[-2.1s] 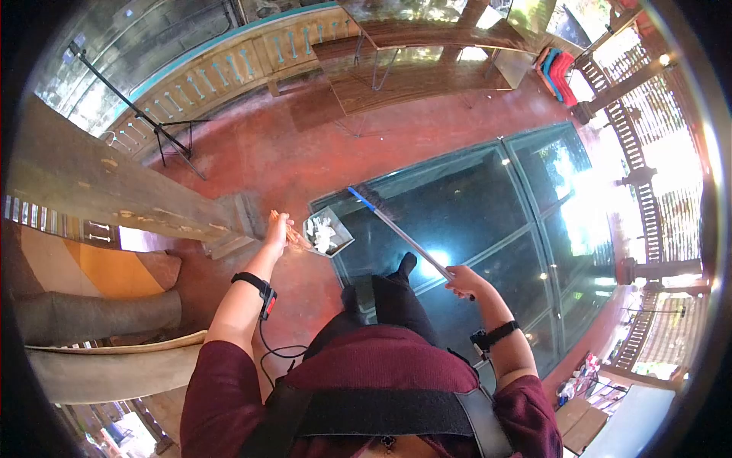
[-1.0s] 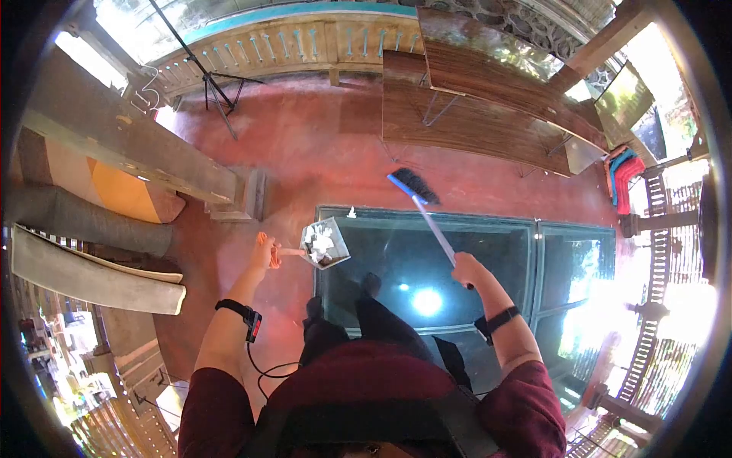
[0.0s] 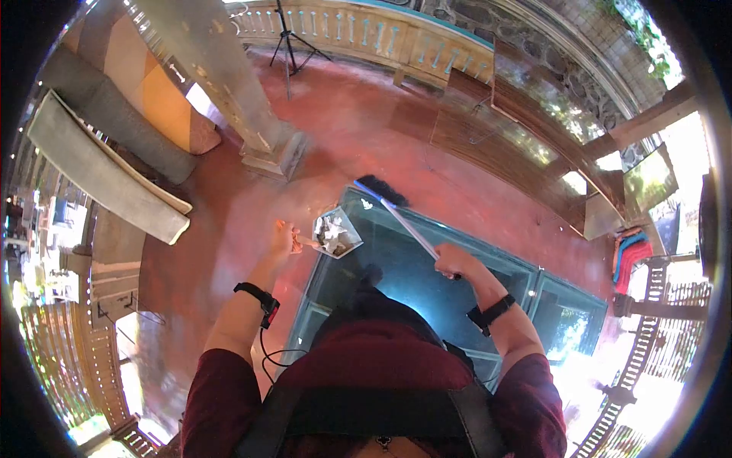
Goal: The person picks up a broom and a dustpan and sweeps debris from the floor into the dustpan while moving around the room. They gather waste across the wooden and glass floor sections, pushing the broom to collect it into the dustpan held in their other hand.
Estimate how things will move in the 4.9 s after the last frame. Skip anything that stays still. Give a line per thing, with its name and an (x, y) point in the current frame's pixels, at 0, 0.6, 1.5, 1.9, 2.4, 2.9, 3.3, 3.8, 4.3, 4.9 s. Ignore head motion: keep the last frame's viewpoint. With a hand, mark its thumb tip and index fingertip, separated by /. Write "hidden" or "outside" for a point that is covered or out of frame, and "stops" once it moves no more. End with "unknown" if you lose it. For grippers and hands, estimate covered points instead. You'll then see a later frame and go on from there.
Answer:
broom with blue head and silver handle: (399, 218) (371, 258) (341, 259) (354, 223) (354, 229) (401, 99) (412, 83) (386, 78) (378, 74) (353, 161)
grey dustpan with orange handle: (333, 234) (314, 250) (285, 284) (283, 289) (291, 263) (319, 177) (340, 117) (339, 110) (317, 131) (302, 177)
left hand: (290, 223)/(287, 224) (280, 232)/(281, 236) (241, 283)/(240, 281) (236, 292)/(235, 290) (237, 256)/(238, 257) (268, 179)/(267, 182) (288, 133)/(288, 137) (290, 126)/(289, 129) (275, 153)/(275, 156) (252, 210)/(251, 214)
right hand: (440, 265)/(437, 262) (451, 321)/(447, 298) (429, 293)/(428, 274) (380, 277)/(385, 269) (421, 270)/(418, 257) (432, 138)/(435, 137) (431, 120)/(433, 117) (450, 97)/(439, 94) (404, 102)/(403, 103) (413, 197)/(410, 193)

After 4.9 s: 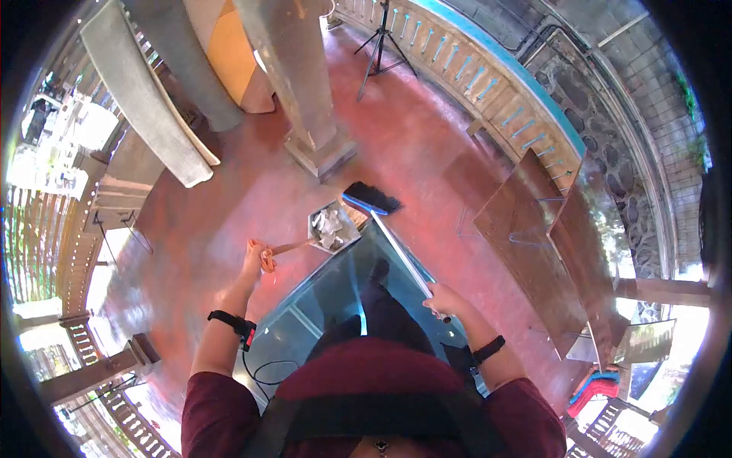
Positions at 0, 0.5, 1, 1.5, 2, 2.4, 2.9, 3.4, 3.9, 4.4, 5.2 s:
broom with blue head and silver handle: (389, 236) (357, 256) (349, 266) (288, 337) (294, 363) (330, 357) (325, 415) (305, 405) (287, 396) (230, 423) (309, 454)
grey dustpan with orange handle: (329, 229) (283, 302) (251, 342) (248, 341) (251, 348) (264, 358) (271, 384) (235, 408) (204, 407) (204, 401) (235, 404)
left hand: (264, 244)/(263, 244) (219, 321)/(223, 319) (215, 345)/(214, 343) (207, 347)/(212, 345) (212, 351)/(211, 347) (220, 357)/(219, 356) (228, 379)/(224, 375) (187, 404)/(190, 402) (171, 405)/(173, 404) (174, 397)/(175, 395) (201, 395)/(201, 390)
right hand: (428, 304)/(427, 295) (404, 314)/(410, 312) (377, 316)/(380, 311) (345, 376)/(345, 367) (363, 410)/(361, 398) (371, 397)/(374, 389) (387, 457)/(386, 450) (327, 435)/(333, 434) (306, 427)/(311, 426) (262, 453)/(266, 450) outside

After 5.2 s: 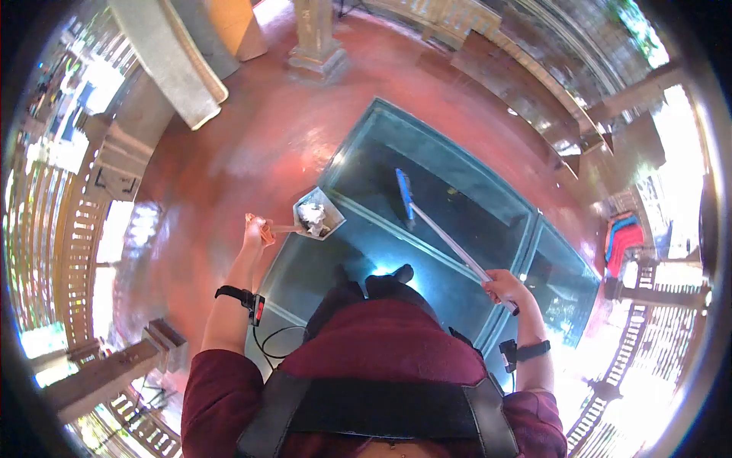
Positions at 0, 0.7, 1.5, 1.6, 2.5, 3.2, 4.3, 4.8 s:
broom with blue head and silver handle: (437, 229) (543, 267) (579, 204) (584, 203) (594, 223) (594, 219) (584, 199) (597, 218)
grey dustpan with orange handle: (315, 215) (466, 192) (559, 185) (562, 182) (576, 196) (576, 203) (572, 197) (570, 197)
left hand: (263, 219)/(262, 218) (437, 154)/(435, 155) (546, 151)/(544, 152) (550, 150)/(548, 151) (568, 179)/(566, 179) (572, 180)/(569, 178) (564, 174)/(562, 174) (565, 175)/(562, 175)
right hand: (483, 285)/(484, 286) (545, 310)/(546, 312) (579, 251)/(579, 246) (586, 246)/(585, 242) (607, 262)/(603, 255) (601, 250)/(599, 249) (595, 230)/(593, 229) (613, 247)/(607, 241)

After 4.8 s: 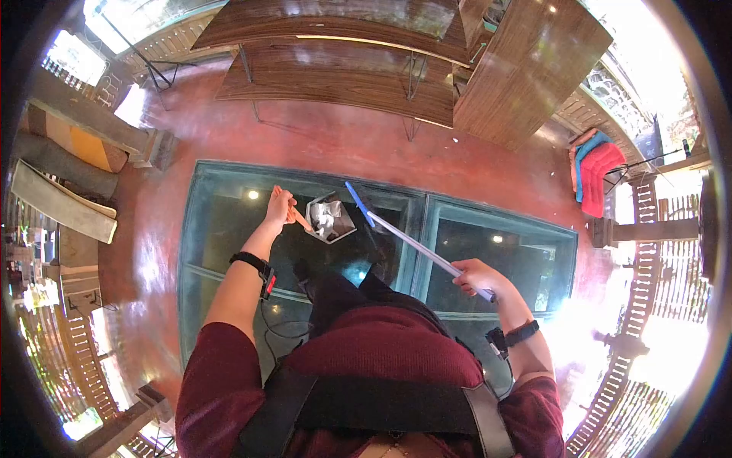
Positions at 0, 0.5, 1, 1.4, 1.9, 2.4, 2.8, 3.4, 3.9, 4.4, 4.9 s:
broom with blue head and silver handle: (400, 235) (403, 216) (383, 231) (406, 222) (377, 226) (395, 221) (379, 237) (475, 235) (526, 199) (539, 154) (530, 155)
grey dustpan with orange handle: (327, 219) (322, 219) (321, 221) (323, 219) (323, 218) (326, 217) (330, 217) (432, 194) (478, 167) (485, 137) (485, 139)
left hand: (290, 195)/(289, 196) (290, 188)/(289, 188) (287, 191)/(286, 188) (288, 189)/(287, 187) (288, 188)/(287, 186) (292, 187)/(291, 185) (293, 190)/(293, 189) (400, 158)/(398, 156) (462, 133)/(455, 133) (472, 113)/(465, 114) (465, 109)/(458, 111)
right hand: (457, 284)/(449, 266) (446, 267)/(445, 259) (466, 280)/(458, 262) (446, 274)/(445, 268) (448, 280)/(441, 261) (437, 277)/(433, 267) (436, 287)/(427, 269) (501, 314)/(501, 294) (539, 269)/(538, 257) (560, 201)/(556, 197) (552, 189)/(548, 188)

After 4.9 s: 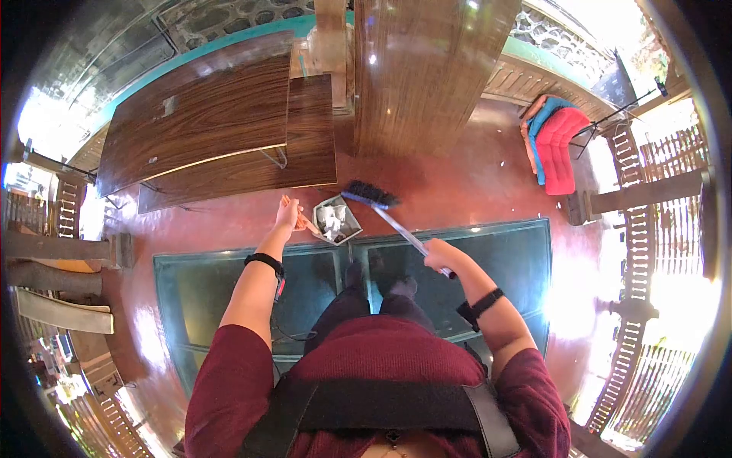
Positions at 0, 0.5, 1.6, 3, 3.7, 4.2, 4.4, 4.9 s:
broom with blue head and silver handle: (395, 223) (408, 227) (451, 236) (443, 234) (486, 246) (543, 239) (559, 232) (580, 189)
grey dustpan with orange handle: (334, 221) (332, 221) (353, 214) (360, 212) (397, 198) (478, 177) (503, 175) (533, 168)
left hand: (296, 199)/(293, 201) (302, 191)/(298, 194) (330, 183)/(325, 184) (329, 177)/(325, 178) (374, 159)/(371, 161) (458, 142)/(451, 144) (487, 140)/(480, 142) (523, 135)/(518, 136)
right hand: (430, 262)/(428, 259) (465, 281)/(463, 276) (488, 302)/(483, 290) (488, 303)/(487, 283) (501, 300)/(504, 291) (552, 287)/(549, 284) (567, 279)/(565, 273) (592, 230)/(588, 224)

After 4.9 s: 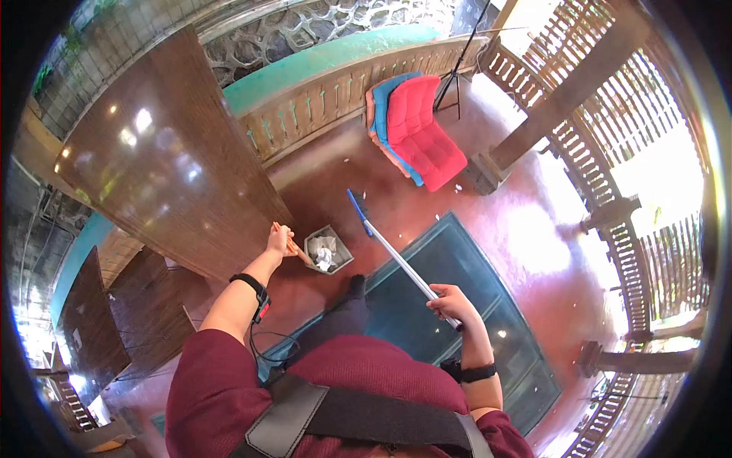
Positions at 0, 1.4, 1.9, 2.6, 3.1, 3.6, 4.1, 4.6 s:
broom with blue head and silver handle: (391, 251) (414, 170) (432, 155) (405, 180) (412, 188) (452, 193) (454, 212) (450, 210)
grey dustpan with orange handle: (326, 251) (370, 199) (369, 198) (356, 196) (357, 197) (373, 191) (389, 197) (393, 195)
left hand: (287, 227)/(286, 228) (339, 195)/(334, 199) (335, 189)/(330, 194) (328, 178)/(323, 182) (330, 180)/(325, 181) (351, 172)/(347, 172) (371, 175)/(368, 175) (375, 171)/(371, 171)
right hand: (429, 304)/(429, 287) (466, 189)/(465, 187) (486, 174)/(482, 173) (481, 204)/(469, 199) (454, 228)/(453, 226) (506, 249)/(503, 242) (475, 262)/(477, 260) (508, 261)/(502, 256)

